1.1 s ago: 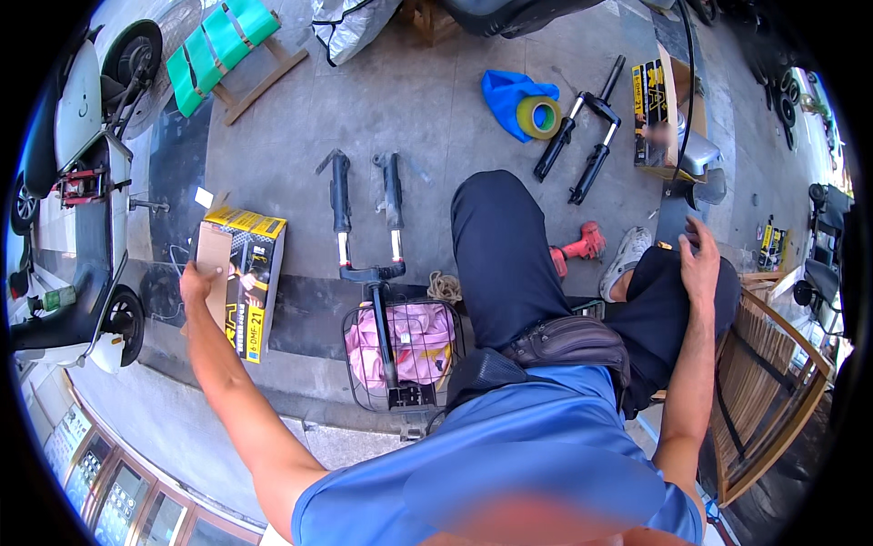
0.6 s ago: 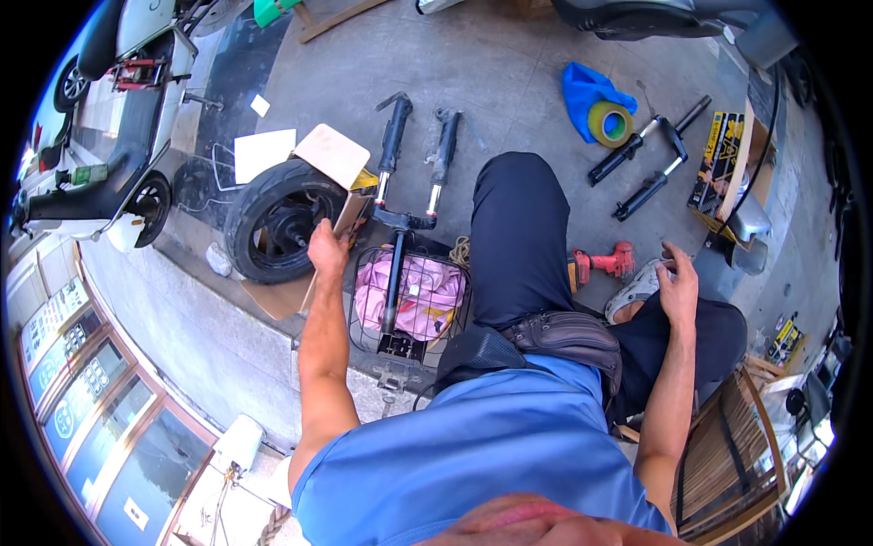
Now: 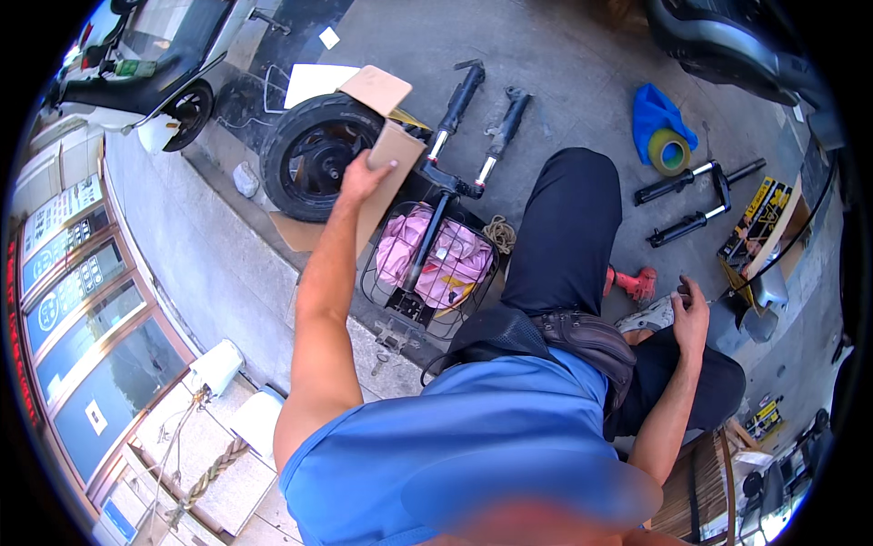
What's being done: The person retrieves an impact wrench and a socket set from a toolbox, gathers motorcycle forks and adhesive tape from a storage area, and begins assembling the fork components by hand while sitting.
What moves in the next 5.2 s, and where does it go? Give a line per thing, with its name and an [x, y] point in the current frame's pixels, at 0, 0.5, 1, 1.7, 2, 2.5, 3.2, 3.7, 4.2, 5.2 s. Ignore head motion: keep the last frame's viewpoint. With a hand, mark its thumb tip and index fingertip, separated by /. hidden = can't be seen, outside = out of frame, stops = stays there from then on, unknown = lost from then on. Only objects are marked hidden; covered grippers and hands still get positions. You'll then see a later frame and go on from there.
open yellow-and-black cardboard box: [379, 153] [366, 228] [362, 198] [322, 192] stops
black scooter wheel with tire: [321, 157] [344, 173] [346, 186] [562, 67] [565, 41] [592, 58] [539, 91] stops
worn motorcycle front fork with long stem and brackets: [452, 180] [452, 180] [452, 180] [452, 180] [480, 183] [429, 147] [496, 257] [777, 61] [667, 134] [618, 133]
left hand: [396, 164]/[377, 154] [424, 186]/[425, 178] [409, 164]/[405, 154] [409, 166]/[388, 143] [477, 134]/[464, 134] [453, 122]/[421, 114] [336, 138]/[332, 105] unknown
right hand: [675, 296]/[683, 278] [361, 144]/[314, 121] [319, 208]/[291, 192] [597, 87]/[630, 41] [590, 55]/[640, 44] [607, 87]/[649, 92] [534, 125]/[542, 103] unknown

